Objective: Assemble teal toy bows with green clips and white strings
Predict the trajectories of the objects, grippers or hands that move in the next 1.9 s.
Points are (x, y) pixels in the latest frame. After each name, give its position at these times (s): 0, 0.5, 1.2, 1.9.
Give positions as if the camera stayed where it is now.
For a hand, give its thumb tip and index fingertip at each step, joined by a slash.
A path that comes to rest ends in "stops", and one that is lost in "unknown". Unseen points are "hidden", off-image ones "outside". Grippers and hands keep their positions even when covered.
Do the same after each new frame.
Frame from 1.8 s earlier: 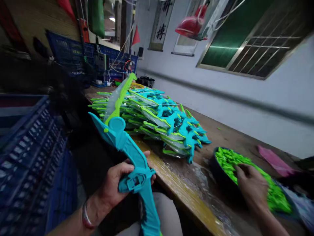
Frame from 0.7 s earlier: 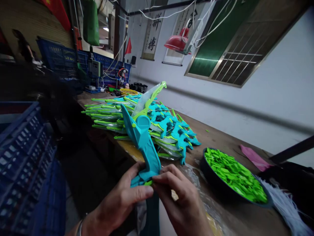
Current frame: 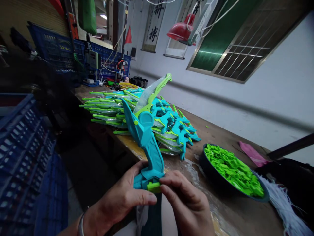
left hand: (155, 200)/(156, 167) (155, 191)/(154, 166) (158, 195)/(158, 168) (155, 190)/(157, 166)
right hand: (162, 187)/(160, 186) (160, 185)/(155, 184) (164, 194)/(159, 188) (159, 189)/(159, 182)

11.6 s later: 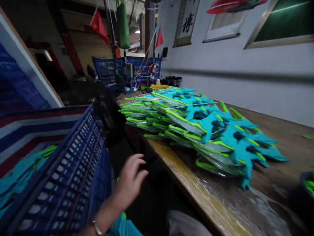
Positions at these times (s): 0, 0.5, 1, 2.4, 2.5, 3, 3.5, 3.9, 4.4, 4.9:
teal toy bow with green limbs: hidden (144, 231) outside (116, 194) (119, 192) (136, 177) (138, 190) (139, 203) (142, 204) (140, 201)
white string: hidden hidden outside (119, 197) (112, 195) (134, 182) (153, 171) (152, 188) hidden hidden
left hand: (144, 170)/(146, 165) (124, 164)/(125, 167) (127, 155)/(129, 156) (110, 184)/(119, 196) (115, 183)/(122, 195) (132, 176)/(138, 178) unknown

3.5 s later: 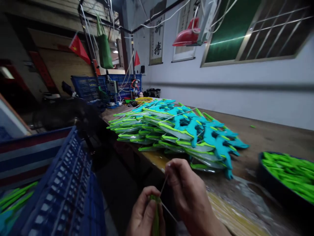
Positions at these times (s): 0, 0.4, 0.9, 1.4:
teal toy bow with green limbs: (151, 213) (156, 227) (158, 227) (155, 225)
white string: (163, 187) (164, 206) hidden hidden
right hand: (170, 173)/(167, 179) (168, 208)/(167, 216) (164, 205)/(170, 214) (169, 209)/(168, 220)

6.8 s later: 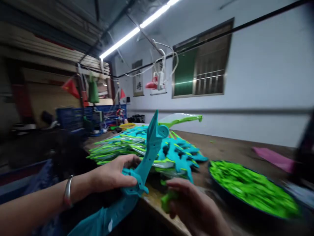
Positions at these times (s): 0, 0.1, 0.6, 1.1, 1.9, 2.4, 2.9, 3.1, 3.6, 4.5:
teal toy bow with green limbs: (135, 182) (162, 199) (177, 225) (165, 229) outside outside (144, 227) (138, 203) (134, 194) (166, 191)
green plastic clip: hidden (174, 211) (182, 232) (168, 232) hidden hidden hidden (131, 210) (134, 189) hidden
green plastic clip: hidden hidden hidden hidden hidden hidden hidden hidden (212, 185) (171, 204)
left hand: (137, 183)/(145, 170) (157, 204)/(169, 185) outside/(186, 218) outside/(177, 221) outside unknown

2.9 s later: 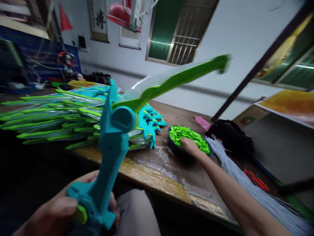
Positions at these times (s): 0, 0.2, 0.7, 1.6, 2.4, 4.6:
teal toy bow with green limbs: (95, 229) (81, 209) (78, 186) (133, 168) (146, 177) (99, 234)
green plastic clip: hidden (63, 230) (79, 179) hidden hidden hidden
green plastic clip: hidden hidden (172, 145) (142, 197) (148, 192) outside
right hand: (178, 145)/(180, 143) (181, 144)/(183, 144) (174, 144)/(172, 142) (153, 201)/(142, 202) (149, 193)/(149, 168) (239, 195)/(245, 197)

